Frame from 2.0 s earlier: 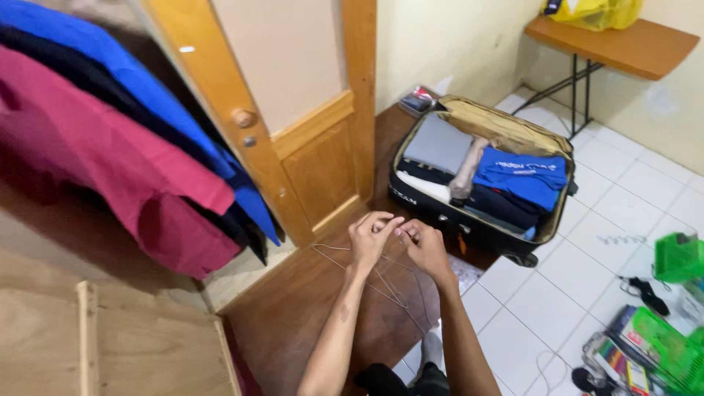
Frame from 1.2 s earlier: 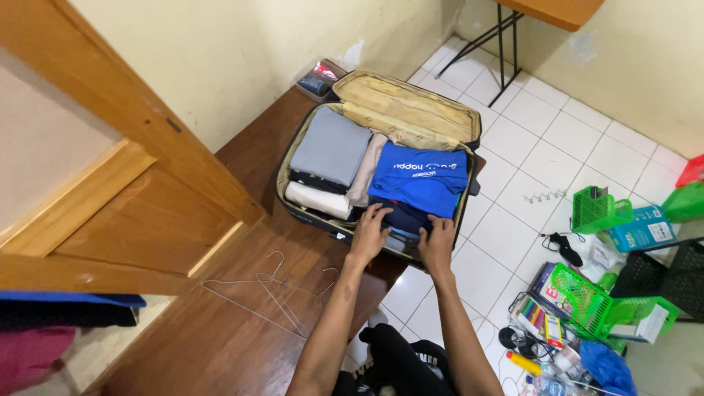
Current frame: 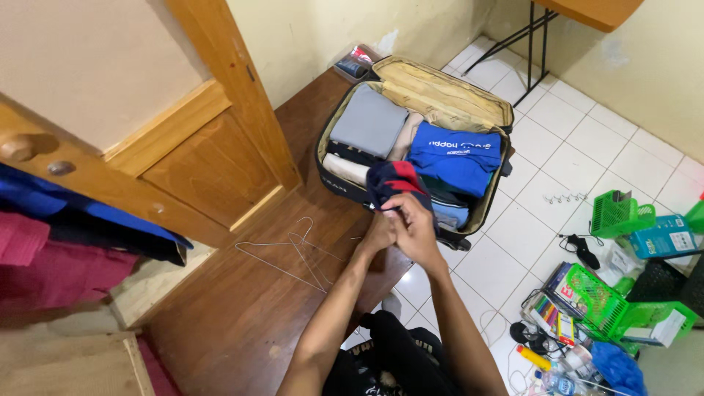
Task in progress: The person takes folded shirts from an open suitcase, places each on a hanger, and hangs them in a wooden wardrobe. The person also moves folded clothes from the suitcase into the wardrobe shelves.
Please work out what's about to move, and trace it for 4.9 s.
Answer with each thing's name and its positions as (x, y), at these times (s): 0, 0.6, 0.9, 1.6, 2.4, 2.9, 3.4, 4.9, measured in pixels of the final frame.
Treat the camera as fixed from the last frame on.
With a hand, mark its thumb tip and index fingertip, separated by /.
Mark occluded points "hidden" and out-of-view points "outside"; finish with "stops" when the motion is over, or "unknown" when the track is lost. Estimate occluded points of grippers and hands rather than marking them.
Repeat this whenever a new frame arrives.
navy polo shirt with red trim: (396, 185) (278, 254) (254, 280) (236, 316) (250, 319) (269, 319) (272, 325) (264, 300)
wire hanger: (324, 262) (324, 262) (324, 262) (324, 262) (324, 262) (324, 262) (339, 267) (302, 230)
left hand: (406, 222)/(407, 211) (268, 257)/(270, 243) (238, 283)/(232, 271) (224, 300)/(212, 284) (234, 294)/(220, 281) (261, 305)/(251, 295) (311, 290)/(301, 280) (237, 260)/(232, 244)
right hand: (390, 214)/(388, 208) (303, 232)/(301, 231) (269, 251)/(266, 250) (250, 296)/(243, 273) (279, 273)/(275, 252) (323, 239)/(322, 238) (349, 265)/(356, 261) (325, 188)/(323, 198)

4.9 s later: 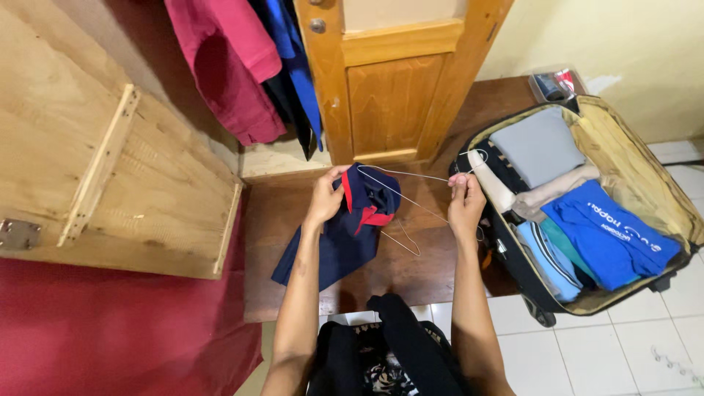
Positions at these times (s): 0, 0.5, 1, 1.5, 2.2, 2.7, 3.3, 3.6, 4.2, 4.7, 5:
navy polo shirt with red trim: (347, 225) (333, 233) (331, 227) (319, 235) (319, 223) (319, 228) (321, 221) (319, 226) (305, 222) (313, 216) (301, 217)
wire hanger: (429, 192) (401, 181) (391, 165) (370, 173) (328, 149) (317, 179) (308, 183) (301, 184) (266, 185) (288, 167) (275, 179)
left hand: (347, 181)/(353, 166) (336, 185)/(334, 178) (335, 178)/(334, 172) (365, 172)/(362, 168) (315, 155)/(320, 148) (294, 179)/(302, 173) (286, 189)/(290, 183) (304, 177)/(303, 171) (284, 163)/(285, 161) (280, 170)/(277, 160) (291, 171)/(287, 164)
right hand: (461, 176)/(451, 182) (426, 152)/(419, 162) (420, 138)/(419, 145) (373, 163)/(372, 166) (363, 185)/(387, 176) (367, 171)/(363, 173) (385, 156)/(383, 156) (355, 166)/(357, 166) (335, 175)/(336, 164) (354, 148)/(354, 147) (335, 163)/(335, 157)

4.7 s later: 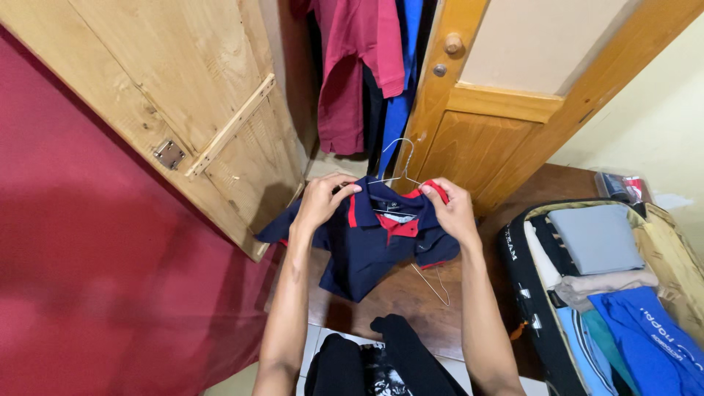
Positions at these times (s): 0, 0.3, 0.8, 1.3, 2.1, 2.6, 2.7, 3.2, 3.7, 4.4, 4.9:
navy polo shirt with red trim: (372, 236) (362, 233) (370, 222) (392, 191) (398, 101) (375, 50) (372, 38) (369, 20) (368, 21) (366, 51) (346, 29)
wire hanger: (396, 181) (383, 187) (362, 165) (383, 114) outside outside outside outside outside outside hidden
left hand: (360, 187)/(358, 178) (368, 191)/(364, 184) (342, 170)/(337, 156) (295, 113)/(295, 106) (366, 1)/outside outside outside outside outside outside (356, 38)/(340, 8)
right hand: (426, 188)/(425, 188) (406, 196)/(406, 191) (405, 199)/(419, 201) (441, 152)/(436, 155) outside outside outside outside outside outside (353, 28)/(356, 11)

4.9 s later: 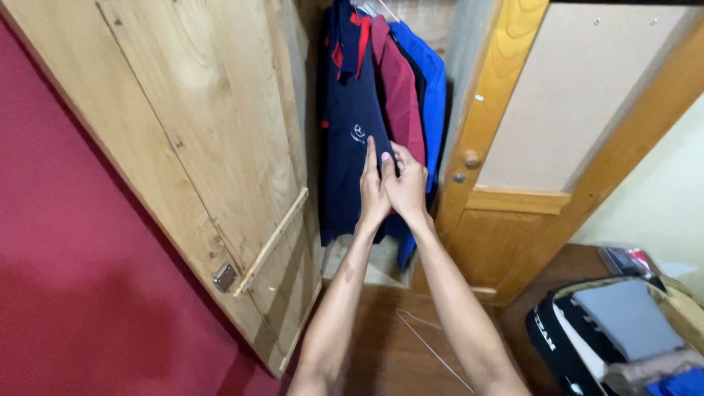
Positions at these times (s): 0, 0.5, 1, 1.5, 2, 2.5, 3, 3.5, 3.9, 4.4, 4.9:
navy polo shirt with red trim: (352, 137) (394, 191) stops
grey printed T-shirt: hidden hidden outside outside outside outside outside (633, 364) (540, 330) (429, 325) (410, 337)
wire hanger: (435, 346) (435, 346) (435, 346) (435, 346) (435, 346) (435, 346) (435, 346) (435, 346) (435, 346) (435, 346) (463, 333)
left hand: (387, 160)/(369, 138) (468, 301)/(469, 280) outside outside outside outside outside (607, 325)/(623, 315) (493, 311)/(492, 306) (434, 311)/(427, 299) (453, 338)/(447, 327)
right hand: (387, 155)/(387, 142) (468, 297)/(466, 291) outside outside outside outside outside (697, 355)/(675, 354) (550, 305)/(552, 304) (456, 308)/(454, 298) (480, 351)/(479, 336)

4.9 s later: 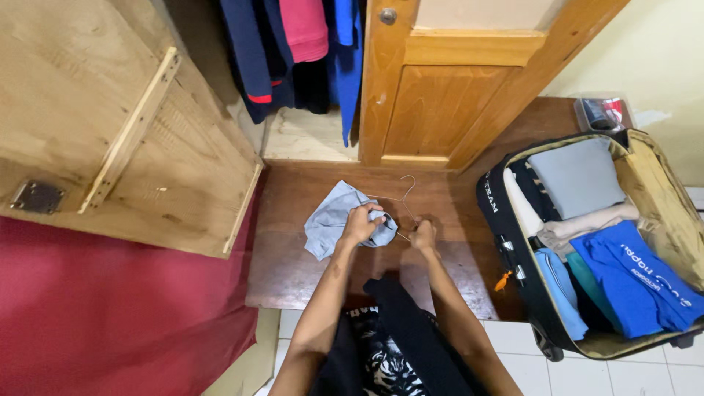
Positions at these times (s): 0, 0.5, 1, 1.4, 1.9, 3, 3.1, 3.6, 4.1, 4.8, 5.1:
grey printed T-shirt: (341, 220) (342, 226) (351, 223) (356, 224) (356, 224) (354, 224) (353, 224) (355, 223) (358, 222) (357, 227) (350, 227)
wire hanger: (403, 209) (400, 217) (428, 203) (436, 209) (447, 218) (455, 214) (455, 213) (451, 215) (438, 215) (401, 190) (406, 203)
left hand: (384, 218)/(380, 208) (387, 229)/(388, 216) (392, 211)/(381, 199) (397, 202)/(391, 198) (401, 209)/(397, 205) (376, 199)/(381, 194) (376, 198)/(381, 194) (387, 217)/(389, 192) (401, 224)/(404, 210) (386, 194)/(391, 186) (389, 202)/(395, 198)
right hand: (412, 227)/(414, 212) (397, 246)/(412, 224) (436, 209)/(434, 209) (447, 211)/(445, 211) (448, 207)/(442, 205) (463, 206)/(462, 203) (465, 206)/(463, 204) (459, 206)/(455, 208) (437, 206)/(435, 203) (423, 200)/(428, 212) (396, 212)/(401, 203)

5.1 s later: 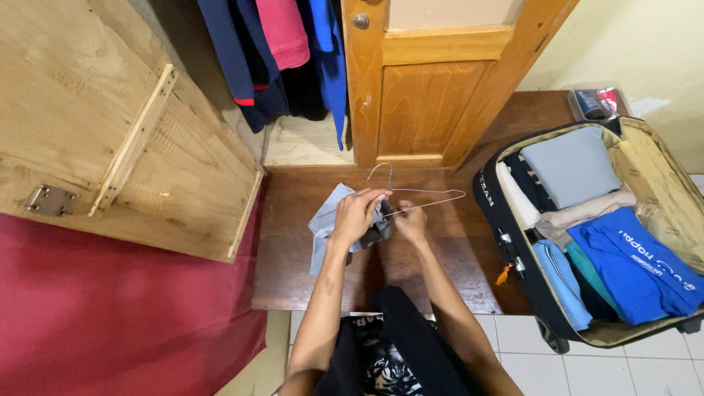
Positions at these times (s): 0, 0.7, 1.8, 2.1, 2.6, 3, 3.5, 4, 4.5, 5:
grey printed T-shirt: (348, 223) (355, 221) (348, 214) (347, 203) (388, 187) (382, 176) (347, 183) (340, 176) (282, 153) (206, 83)
wire hanger: (398, 196) (372, 190) (352, 175) (351, 166) (402, 128) (393, 103) (363, 77) (326, 14) outside outside
left hand: (382, 196)/(389, 192) (356, 194)/(359, 193) (345, 179)/(350, 176) (342, 166)/(346, 167) (344, 153)/(340, 148) (335, 126)/(332, 121) (292, 98)/(290, 91) (222, 55)/(215, 56) (171, 14)/outside outside
right hand: (394, 208)/(399, 198) (406, 204)/(403, 201) (389, 205)/(389, 204) (409, 178)/(411, 169) (434, 141)/(436, 137) (439, 130)/(442, 122) (442, 109)/(432, 97) (412, 64)/(418, 57) (362, 27)/(377, 26) outside

